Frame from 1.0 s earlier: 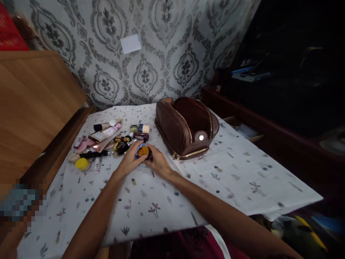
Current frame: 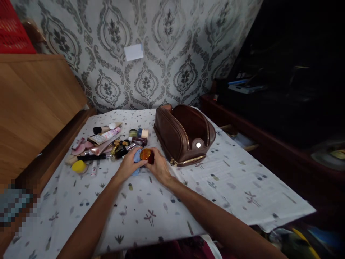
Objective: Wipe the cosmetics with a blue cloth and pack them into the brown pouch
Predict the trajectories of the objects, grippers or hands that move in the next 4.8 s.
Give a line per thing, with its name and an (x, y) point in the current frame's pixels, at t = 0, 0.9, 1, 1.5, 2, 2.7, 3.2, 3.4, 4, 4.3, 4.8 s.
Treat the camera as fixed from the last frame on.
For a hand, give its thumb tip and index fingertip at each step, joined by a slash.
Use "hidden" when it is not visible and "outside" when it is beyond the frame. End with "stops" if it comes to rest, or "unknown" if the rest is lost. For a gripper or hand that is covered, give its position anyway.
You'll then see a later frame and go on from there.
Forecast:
blue cloth: (137, 160) (139, 155) (139, 155) (139, 153) (136, 159) (143, 159) (134, 157) (134, 155) (137, 159) (159, 156) (175, 144)
red jar with gold lid: (147, 156) (151, 155) (151, 155) (150, 155) (151, 152) (149, 161) (148, 155) (147, 154) (150, 145) (176, 128) (195, 111)
left hand: (146, 159)/(143, 147) (144, 156)/(145, 147) (144, 156)/(145, 147) (140, 155)/(145, 149) (139, 153)/(141, 148) (144, 162)/(151, 159) (135, 154)/(140, 151) (134, 151)/(138, 148) (145, 151)/(140, 144) (165, 146)/(160, 138) (178, 141)/(183, 130)
right hand: (145, 161)/(146, 151) (147, 161)/(150, 153) (147, 161)/(150, 153) (145, 159)/(148, 149) (144, 155)/(149, 145) (143, 167)/(147, 148) (141, 161)/(145, 152) (143, 157)/(147, 150) (144, 152)/(150, 140) (168, 135)/(176, 122) (184, 116)/(187, 108)

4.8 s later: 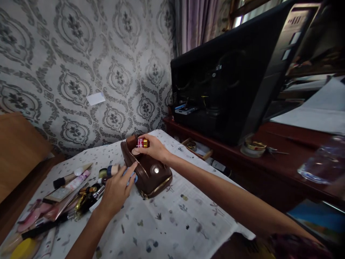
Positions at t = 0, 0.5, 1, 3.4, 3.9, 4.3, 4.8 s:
red jar with gold lid: (143, 143) (145, 146) (142, 154) hidden hidden hidden hidden
pink jar: (44, 207) (44, 207) (44, 207) (44, 207) (44, 207) (51, 203) (60, 197)
left hand: (134, 174)/(138, 162) (133, 175)/(138, 163) (132, 178)/(136, 165) (129, 177)/(134, 165) (125, 179)/(133, 165) (41, 199)/(49, 191) (54, 201)/(49, 200)
right hand: (134, 150)/(137, 141) (137, 154)/(140, 143) (143, 162)/(138, 154) unknown

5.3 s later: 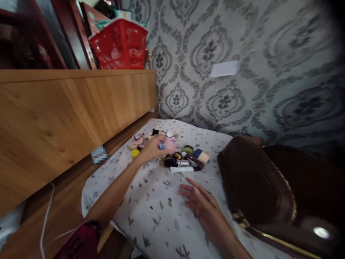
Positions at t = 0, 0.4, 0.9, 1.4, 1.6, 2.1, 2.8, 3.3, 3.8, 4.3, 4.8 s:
blue cloth: (161, 145) (185, 181) (181, 175) (191, 184) (181, 190) (184, 188) (188, 181) (190, 184) (194, 192) (184, 180) (188, 180)
pink jar: (170, 146) (198, 182) (204, 186) (205, 190) (200, 191) (206, 186) (204, 191) (200, 191) (202, 196) (198, 189) (202, 188)
left hand: (169, 153)/(166, 141) (199, 192)/(199, 169) (182, 168)/(183, 162) (194, 181)/(203, 179) (194, 175)/(198, 177) (200, 189)/(199, 175) (189, 177)/(192, 169) (202, 205)/(198, 175) (204, 204)/(206, 185) (187, 169)/(193, 168) (194, 185)/(198, 170)
right hand: (193, 187)/(186, 179) (201, 185)/(199, 181) (199, 187)/(201, 180) (193, 192)/(200, 180) (188, 197)/(196, 181) (195, 192)/(204, 180) (192, 193)/(200, 182) (206, 185)/(195, 178) (203, 186)/(195, 186) (204, 190)/(197, 182) (204, 189)/(198, 183)

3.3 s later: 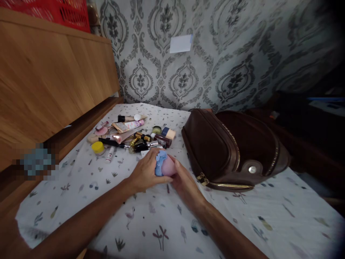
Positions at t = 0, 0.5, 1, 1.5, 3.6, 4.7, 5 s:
blue cloth: (160, 163) (164, 170) (153, 160) (157, 159) (166, 168) (158, 173) (159, 181)
left hand: (172, 180)/(167, 152) (174, 179)/(174, 159) (155, 148)/(161, 146) (163, 163)/(166, 146) (166, 175)/(165, 166) (167, 171)/(165, 151) (170, 170)/(166, 156)
right hand: (174, 159)/(165, 155) (171, 161)/(165, 163) (172, 165)/(166, 159) (173, 163)/(167, 159) (174, 158)/(170, 160) (169, 164)/(169, 153) (166, 171)/(172, 150)

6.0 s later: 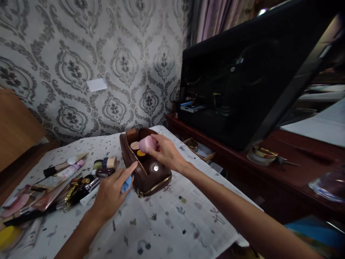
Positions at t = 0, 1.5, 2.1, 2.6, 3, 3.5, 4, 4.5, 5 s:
blue cloth: (127, 184) (127, 185) (128, 185) (103, 206) (88, 207) (74, 208) (78, 209) (81, 211) (80, 213)
pink jar: (148, 145) hidden (147, 160) stops
left hand: (132, 176)/(138, 161) (133, 179)/(137, 163) (133, 179)/(138, 162) (102, 198)/(107, 188) (84, 195)/(87, 191) (69, 193)/(74, 196) (74, 193)/(78, 194) (80, 194)/(84, 195) (79, 194)/(83, 196)
right hand: (145, 149)/(147, 141) (140, 157)/(143, 155) (154, 190)/(151, 183) (145, 186)/(145, 184) (120, 202)/(115, 201) (102, 197)/(97, 189) (110, 179)/(107, 167) (106, 179)/(106, 172) (107, 174)/(110, 174)

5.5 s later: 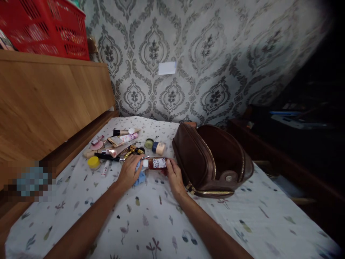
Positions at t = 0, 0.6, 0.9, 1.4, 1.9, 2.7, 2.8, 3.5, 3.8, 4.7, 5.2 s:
blue cloth: (140, 175) (142, 178) (142, 178) (148, 182) (157, 180) (155, 181) (154, 182) (153, 185) (150, 185) hidden hidden
brown bottle with white cap: (156, 163) (156, 165) (153, 165) (155, 169) (166, 172) (165, 172) (165, 172) (161, 179) (162, 180) (163, 174) (156, 170)
left hand: (142, 161)/(146, 156) (148, 169)/(148, 162) (147, 167)/(146, 162) (151, 168)/(150, 163) (160, 170)/(160, 159) (162, 182)/(157, 165) (162, 181)/(157, 166) (156, 174)/(158, 166) (158, 176)/(159, 173) unknown
right hand: (167, 159)/(162, 159) (168, 161)/(164, 154) (158, 169)/(160, 156) (154, 173)/(154, 161) (159, 178)/(158, 170) (169, 165)/(168, 166) (170, 165)/(168, 168) (163, 176)/(157, 168) (165, 177)/(160, 170) (168, 180)/(166, 169) (159, 185)/(158, 175)

